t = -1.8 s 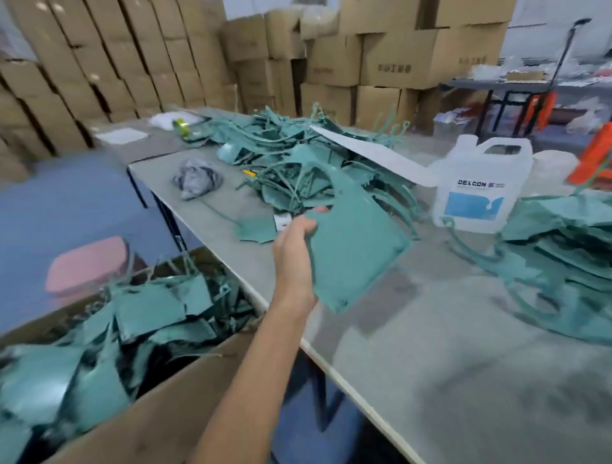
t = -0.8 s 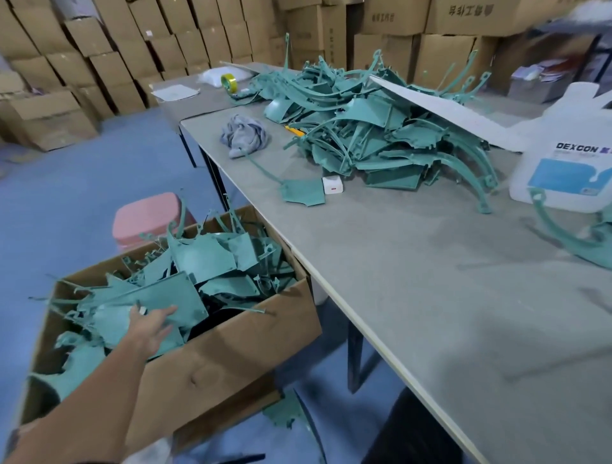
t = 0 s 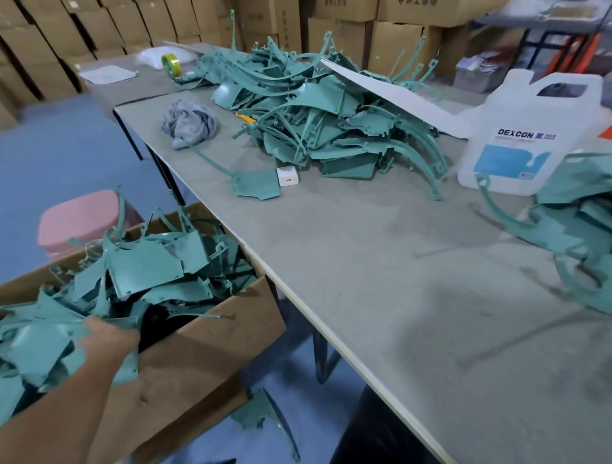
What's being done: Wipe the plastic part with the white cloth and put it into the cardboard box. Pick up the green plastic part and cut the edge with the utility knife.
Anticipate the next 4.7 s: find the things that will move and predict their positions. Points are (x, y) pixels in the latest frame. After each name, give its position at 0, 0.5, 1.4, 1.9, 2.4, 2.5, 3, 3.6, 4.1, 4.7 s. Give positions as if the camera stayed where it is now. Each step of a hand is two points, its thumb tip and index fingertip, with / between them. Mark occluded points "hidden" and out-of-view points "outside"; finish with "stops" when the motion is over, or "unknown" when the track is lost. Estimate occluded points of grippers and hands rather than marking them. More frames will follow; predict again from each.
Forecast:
green plastic part with curved arm: (600, 290) (600, 290) (569, 298) (501, 302) (566, 320) (583, 333) (591, 343) outside (608, 338) outside

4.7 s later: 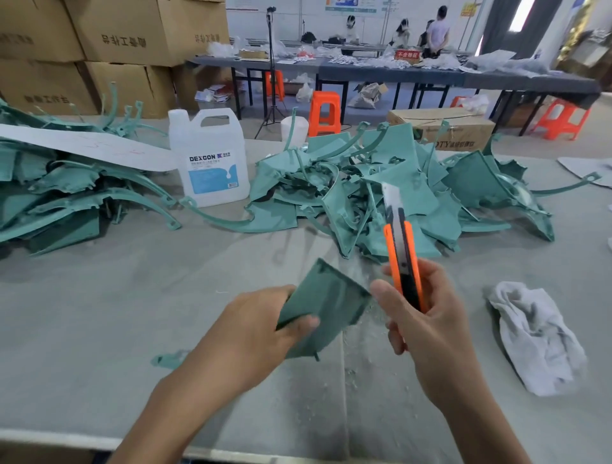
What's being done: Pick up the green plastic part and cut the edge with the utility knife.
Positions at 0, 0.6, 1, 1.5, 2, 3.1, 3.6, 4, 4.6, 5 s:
green plastic part with curved arm: (323, 306) (341, 307) (334, 322) (323, 304) (308, 282) (316, 343) (279, 316) (272, 321) (275, 322) (276, 324)
orange and black utility knife: (404, 263) (412, 265) (396, 284) (367, 308) (402, 278) (367, 293) (334, 303) (328, 307) (340, 272) (368, 265)
left hand: (314, 309)/(297, 319) (303, 323)/(274, 312) (321, 327)/(328, 309) (319, 311)/(314, 311) (307, 299)/(299, 300) (306, 315)/(292, 289) (278, 331)/(273, 291) (273, 339)/(269, 294) (266, 346)/(265, 298) (261, 347)/(265, 300)
right hand: (378, 288)/(390, 272) (385, 282)/(394, 276) (380, 296)/(384, 290) (380, 328)/(365, 307) (413, 298)/(401, 277) (347, 318)/(355, 310) (329, 318)/(332, 325) (331, 315)/(347, 331) (340, 272)/(358, 290) (370, 262)/(386, 271)

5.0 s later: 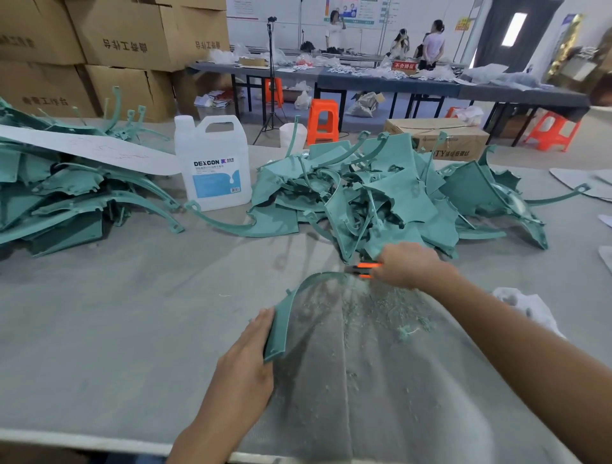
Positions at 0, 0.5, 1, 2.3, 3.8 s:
green plastic part with curved arm: (279, 327) (275, 300) (264, 305) (267, 324) (261, 315)
orange and black utility knife: (368, 270) (321, 290) (370, 273) (346, 274) (376, 275)
left hand: (264, 350)/(269, 303) (266, 314)/(277, 279) (267, 308)/(270, 282) (255, 301)/(252, 292) (314, 263)/(309, 273)
right hand: (370, 267)/(385, 276) (327, 298)/(329, 311) (371, 274)/(382, 291) (350, 282)/(349, 269) (380, 288)/(386, 268)

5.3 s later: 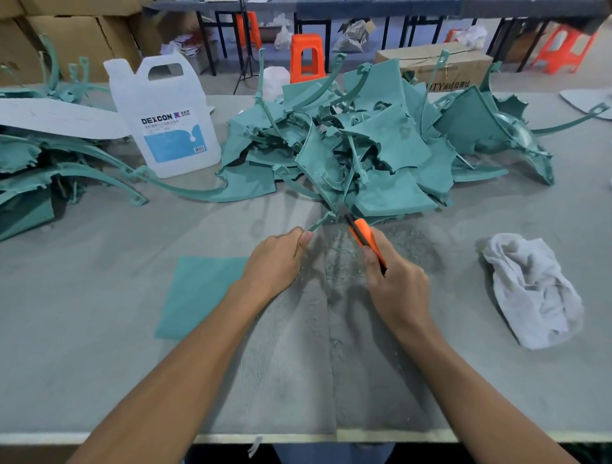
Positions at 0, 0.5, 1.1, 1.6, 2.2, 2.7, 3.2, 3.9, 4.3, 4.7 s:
green plastic part with curved arm: (206, 292) (204, 291) (203, 291) (205, 297) (256, 275) (274, 267) (273, 267) (267, 268) (265, 267) (268, 274)
orange and black utility knife: (366, 239) (362, 239) (352, 240) (380, 231) (339, 257) (324, 269) (322, 267) (330, 272) (326, 273) (341, 269)
left hand: (310, 231)/(297, 250) (309, 230)/(296, 250) (309, 231)/(297, 250) (308, 227)/(299, 249) (279, 287)/(252, 250) (296, 280)/(264, 242) (296, 281)/(264, 242) (286, 289)/(263, 245) (284, 291)/(248, 240) (283, 304)/(253, 251)
right hand: (369, 247)/(372, 223) (366, 251)/(370, 226) (361, 253)/(365, 228) (380, 242)/(388, 217) (343, 265)/(346, 259) (325, 274)/(330, 269) (325, 270)/(335, 265) (340, 278)/(338, 268) (334, 276)/(335, 269) (349, 278)/(352, 272)

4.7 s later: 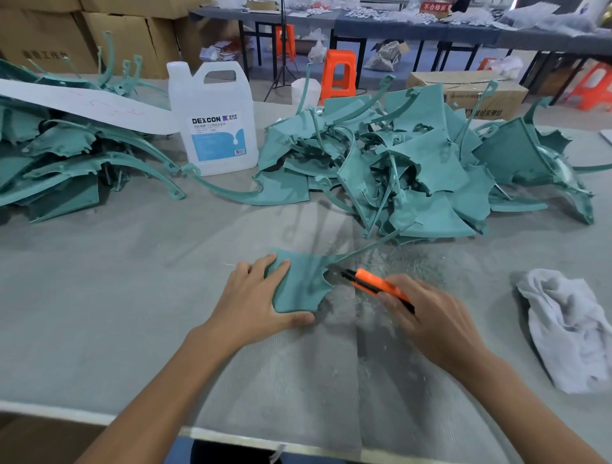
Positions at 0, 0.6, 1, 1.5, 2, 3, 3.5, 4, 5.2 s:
green plastic part with curved arm: (298, 281) (302, 281) (303, 280) (303, 280) (303, 281) (312, 294) (324, 292) (333, 295) (328, 295)
orange and black utility knife: (374, 286) (381, 301) (377, 301) (380, 301) (372, 304) (377, 313) (374, 334) (405, 310) (408, 315)
left hand: (313, 313)/(284, 256) (321, 308)/(286, 256) (321, 308)/(285, 256) (321, 308)/(285, 256) (320, 307)/(286, 257) (325, 327)/(297, 278) (321, 308)/(310, 295) (327, 307)/(315, 297) (301, 320)/(312, 291)
right hand: (382, 295)/(384, 290) (388, 314)/(391, 310) (379, 315)/(387, 315) (388, 315)/(397, 316) (382, 316)/(392, 315) (386, 332)/(386, 321) (384, 363)/(381, 349) (410, 323)/(409, 321) (411, 339)/(410, 330)

